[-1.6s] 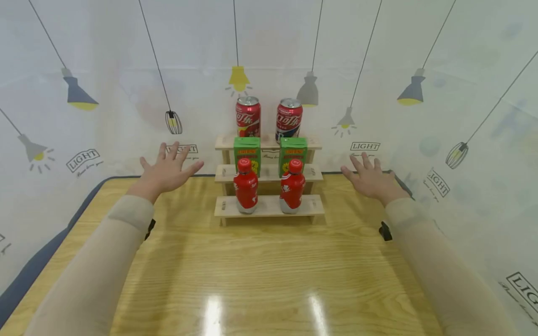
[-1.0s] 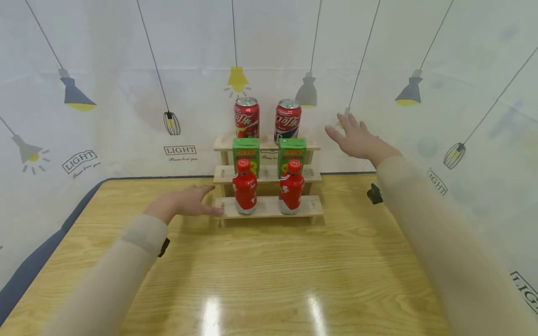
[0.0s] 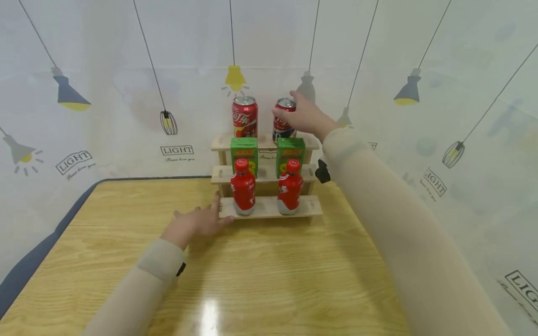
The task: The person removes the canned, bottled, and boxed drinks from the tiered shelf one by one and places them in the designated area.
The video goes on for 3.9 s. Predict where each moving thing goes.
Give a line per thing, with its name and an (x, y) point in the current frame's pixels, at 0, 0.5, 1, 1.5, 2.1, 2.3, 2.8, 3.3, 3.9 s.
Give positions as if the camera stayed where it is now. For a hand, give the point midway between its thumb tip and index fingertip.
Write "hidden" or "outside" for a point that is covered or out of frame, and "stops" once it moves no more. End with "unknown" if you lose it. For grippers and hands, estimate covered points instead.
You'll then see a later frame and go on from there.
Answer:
red cola can with dark blue graphic: (285, 120) (290, 120) (327, 123) (348, 154) (343, 175) stops
right hand: (284, 104) (287, 112) (324, 111) (343, 142) (341, 163) (340, 163) (340, 159) (338, 127) (308, 92)

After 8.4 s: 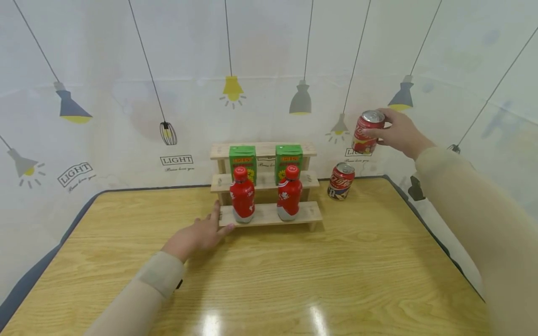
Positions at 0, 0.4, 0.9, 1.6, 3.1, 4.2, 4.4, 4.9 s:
red cola can with yellow graphic: (367, 133) (373, 147) (370, 166) (369, 179) (360, 184) stops
right hand: (361, 125) (367, 139) (367, 157) (367, 169) (366, 154) (301, 143) (291, 147) (288, 151)

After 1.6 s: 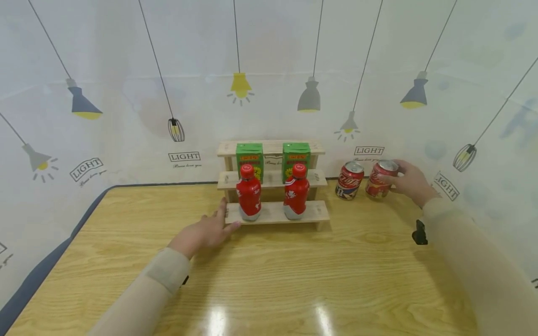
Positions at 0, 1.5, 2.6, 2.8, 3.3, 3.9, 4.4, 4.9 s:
red cola can with yellow graphic: (381, 179) (371, 185) stops
green drink carton with yellow flowers: (296, 161) (296, 161) (296, 161) (296, 161) (296, 160) (301, 160) (317, 162) (351, 166)
right hand: (377, 168) (376, 153) (309, 141) (299, 145) (295, 149) (301, 148) (317, 148) (352, 151)

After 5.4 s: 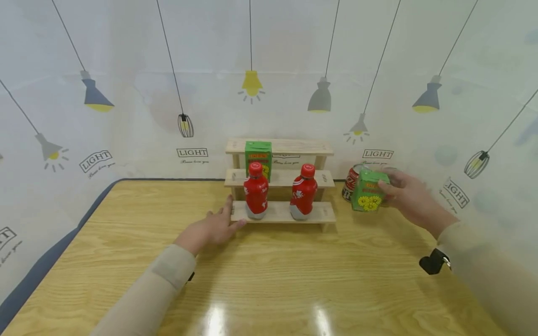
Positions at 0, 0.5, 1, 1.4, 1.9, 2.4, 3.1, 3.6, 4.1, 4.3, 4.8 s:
green drink carton with yellow flowers: (370, 190) (365, 203) (366, 206) (365, 205) (366, 210) stops
right hand: (370, 175) (366, 186) (366, 187) (367, 188) (371, 181) (374, 161) (352, 136) (321, 131) (291, 126) (281, 128) (273, 142)

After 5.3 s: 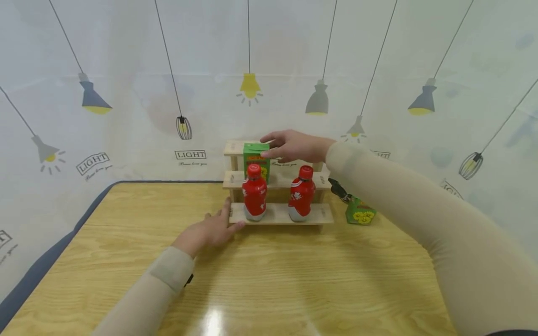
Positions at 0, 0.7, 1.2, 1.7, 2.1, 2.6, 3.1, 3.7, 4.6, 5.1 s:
green drink carton with yellow flowers: (256, 161) (257, 161) (263, 162) (277, 165) (292, 165) (310, 165) (328, 167) (367, 172) (403, 181) (398, 202)
right hand: (261, 151) (259, 154) (267, 155) (281, 154) (295, 155) (312, 156) (331, 157) (369, 158) (407, 169) (401, 190)

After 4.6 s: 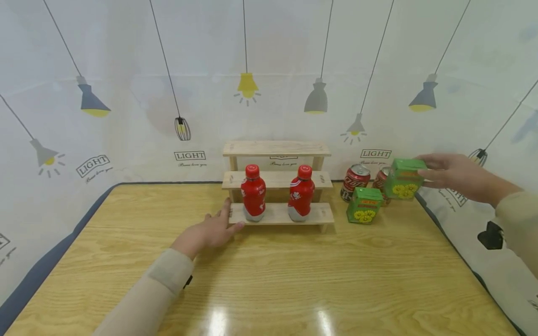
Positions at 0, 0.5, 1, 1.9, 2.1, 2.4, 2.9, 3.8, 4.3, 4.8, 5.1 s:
green drink carton with yellow flowers: (403, 179) (399, 201) (398, 211) stops
right hand: (408, 167) (403, 189) (404, 198) (402, 197) (402, 197) (401, 194) (402, 189) (321, 161) (295, 179) stops

